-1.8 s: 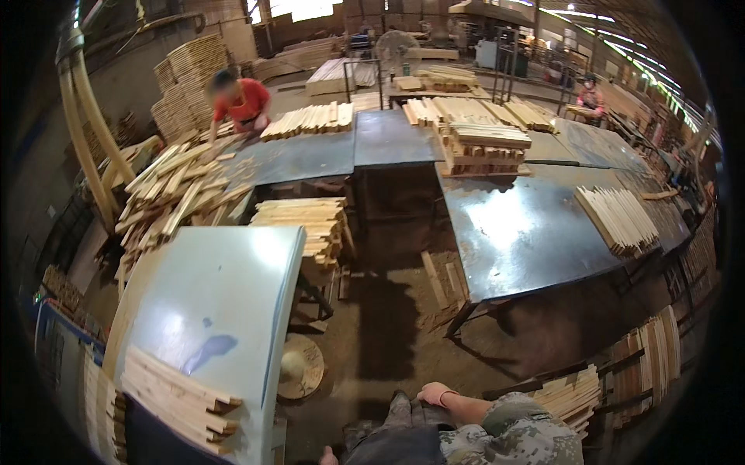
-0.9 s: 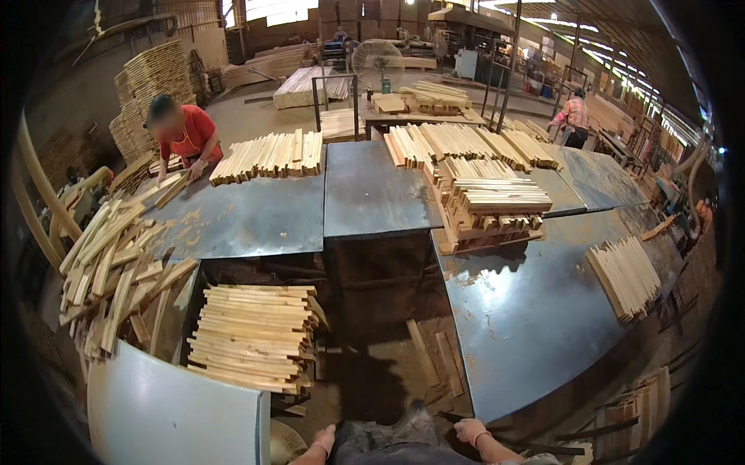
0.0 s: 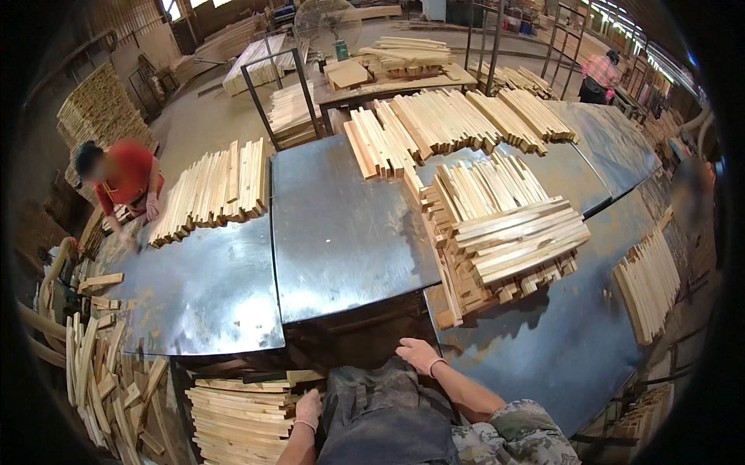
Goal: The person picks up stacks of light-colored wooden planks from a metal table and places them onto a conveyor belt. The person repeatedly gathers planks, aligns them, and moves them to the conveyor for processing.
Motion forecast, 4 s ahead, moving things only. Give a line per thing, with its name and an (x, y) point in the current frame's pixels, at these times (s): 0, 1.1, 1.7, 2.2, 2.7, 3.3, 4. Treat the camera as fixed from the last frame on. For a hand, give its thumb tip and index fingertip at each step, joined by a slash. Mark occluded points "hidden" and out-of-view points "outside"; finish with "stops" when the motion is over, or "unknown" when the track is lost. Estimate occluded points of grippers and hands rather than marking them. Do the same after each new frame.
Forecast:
bundle of light wooden planks: (231, 183) (233, 194) (243, 191) (251, 195) (301, 224) (333, 244) (359, 228)
single wide wooden plank: (233, 171) (233, 171) (241, 175) (248, 179) (293, 201) (335, 224) (395, 181)
left hand: (316, 391)/(318, 397) (215, 232)/(202, 242) (224, 216)/(218, 225) (235, 216)/(224, 226) (282, 253)/(261, 255) (310, 276)/(282, 264) (377, 213)/(380, 198)
right hand: (398, 349)/(400, 343) (281, 225)/(294, 216) (279, 188)/(290, 191) (287, 197)/(299, 196) (355, 243)/(368, 244) (380, 272)/(404, 271) (416, 251)/(419, 240)

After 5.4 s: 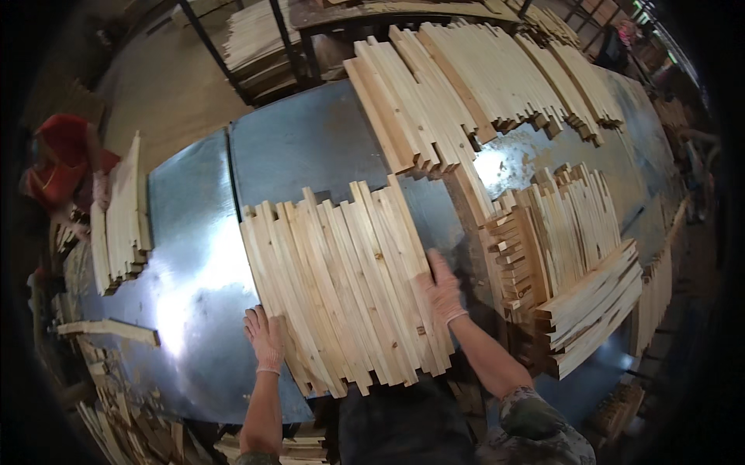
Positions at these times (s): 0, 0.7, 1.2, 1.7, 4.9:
bundle of light wooden planks: (343, 288) (361, 302) (322, 386) outside outside
left hand: (277, 318)/(255, 308) (291, 336)/(283, 325) (294, 435)/(280, 410) outside outside
right hand: (418, 274)/(433, 249) (412, 293)/(412, 284) (408, 335)/(393, 319) (309, 456)/(282, 425) outside

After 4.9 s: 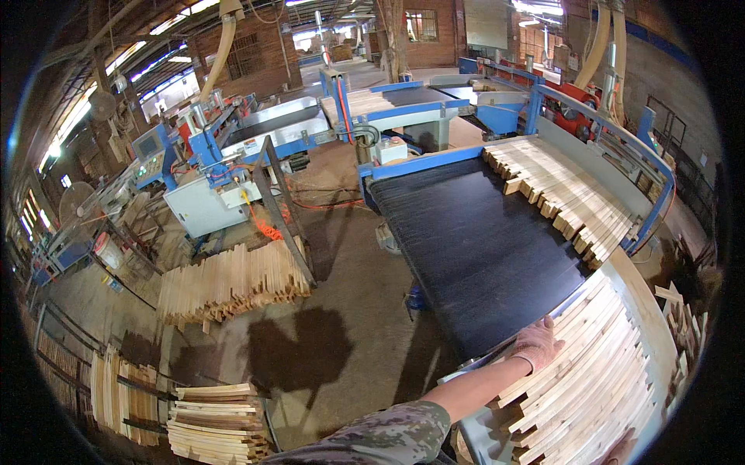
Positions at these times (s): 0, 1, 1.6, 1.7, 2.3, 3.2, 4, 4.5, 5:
bundle of light wooden planks: (579, 378) (582, 378) (582, 385) (585, 385) (586, 386) (586, 386) (583, 390) (584, 394) (587, 395)

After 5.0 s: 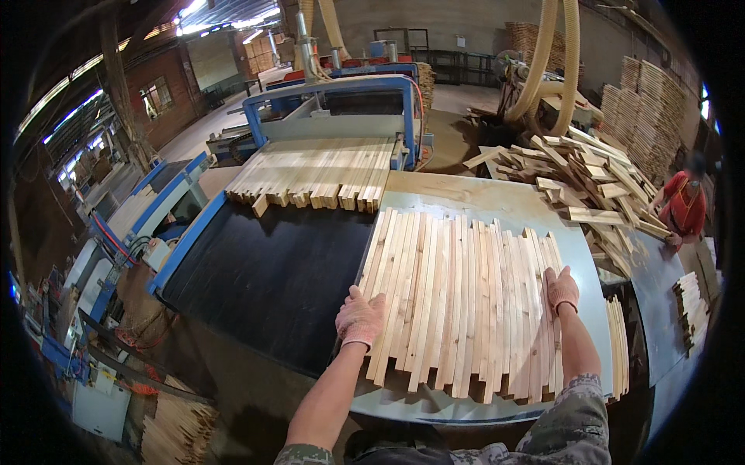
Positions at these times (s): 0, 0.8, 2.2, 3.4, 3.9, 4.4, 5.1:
bundle of light wooden planks: (462, 302) (461, 301) (404, 300) (250, 252) (302, 258) hidden hidden
left hand: (382, 296)/(355, 295) (382, 297)/(354, 293) (340, 292)/(318, 273) (204, 236)/(194, 228) (367, 344)/(387, 344) outside outside
right hand: (551, 270)/(568, 272) (551, 269)/(570, 269) (530, 294)/(535, 313) (294, 277)/(311, 275) (376, 439)/(374, 428) outside outside

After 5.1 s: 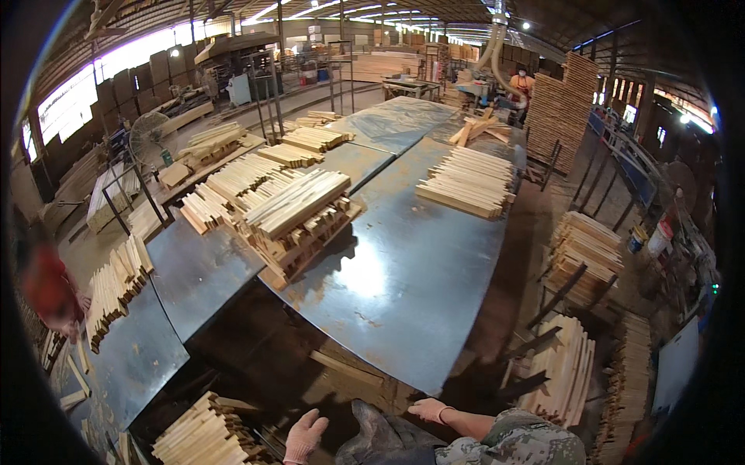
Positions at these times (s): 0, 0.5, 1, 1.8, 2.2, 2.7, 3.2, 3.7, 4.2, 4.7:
bundle of light wooden planks: (214, 200) (214, 200) (214, 200) (214, 200) (214, 200) (206, 207) (209, 208) (197, 210) (200, 211) (203, 206)
left hand: (324, 420)/(315, 410) (258, 388)/(260, 390) (218, 370)/(222, 374) (187, 288)/(189, 297) (202, 248)/(198, 255) (204, 238)/(198, 242) (210, 225)/(200, 231) (198, 234)/(187, 237) stops
right hand: (409, 408)/(414, 414) (319, 358)/(327, 362) (253, 335)/(264, 340) (237, 229)/(241, 219) (238, 230)/(242, 231) (225, 210)/(231, 207) (241, 214)/(244, 214) (223, 214)/(229, 210) (231, 205)/(229, 198) (257, 186)/(265, 179)

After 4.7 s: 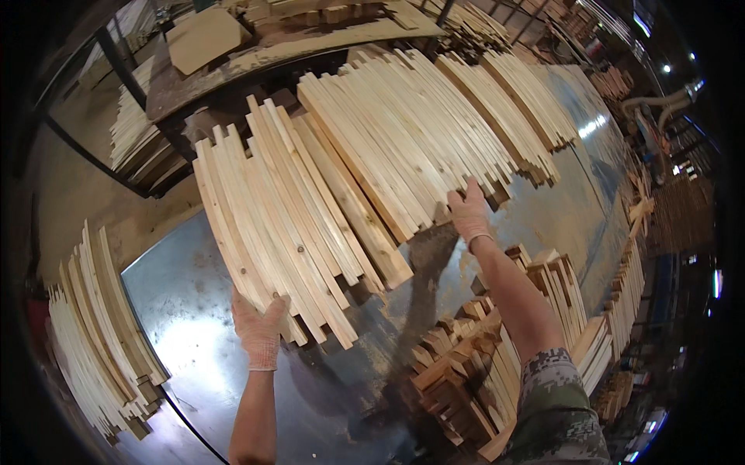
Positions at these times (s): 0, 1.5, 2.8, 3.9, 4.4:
bundle of light wooden planks: (285, 227) (284, 223) (254, 267) outside outside
left hand: (281, 301)/(237, 283) (278, 299)/(235, 281) (206, 336)/(194, 335) outside outside
right hand: (451, 193)/(469, 176) (425, 205)/(444, 182) (359, 246)/(387, 250) (404, 430)/(411, 406) (408, 442)/(404, 425)

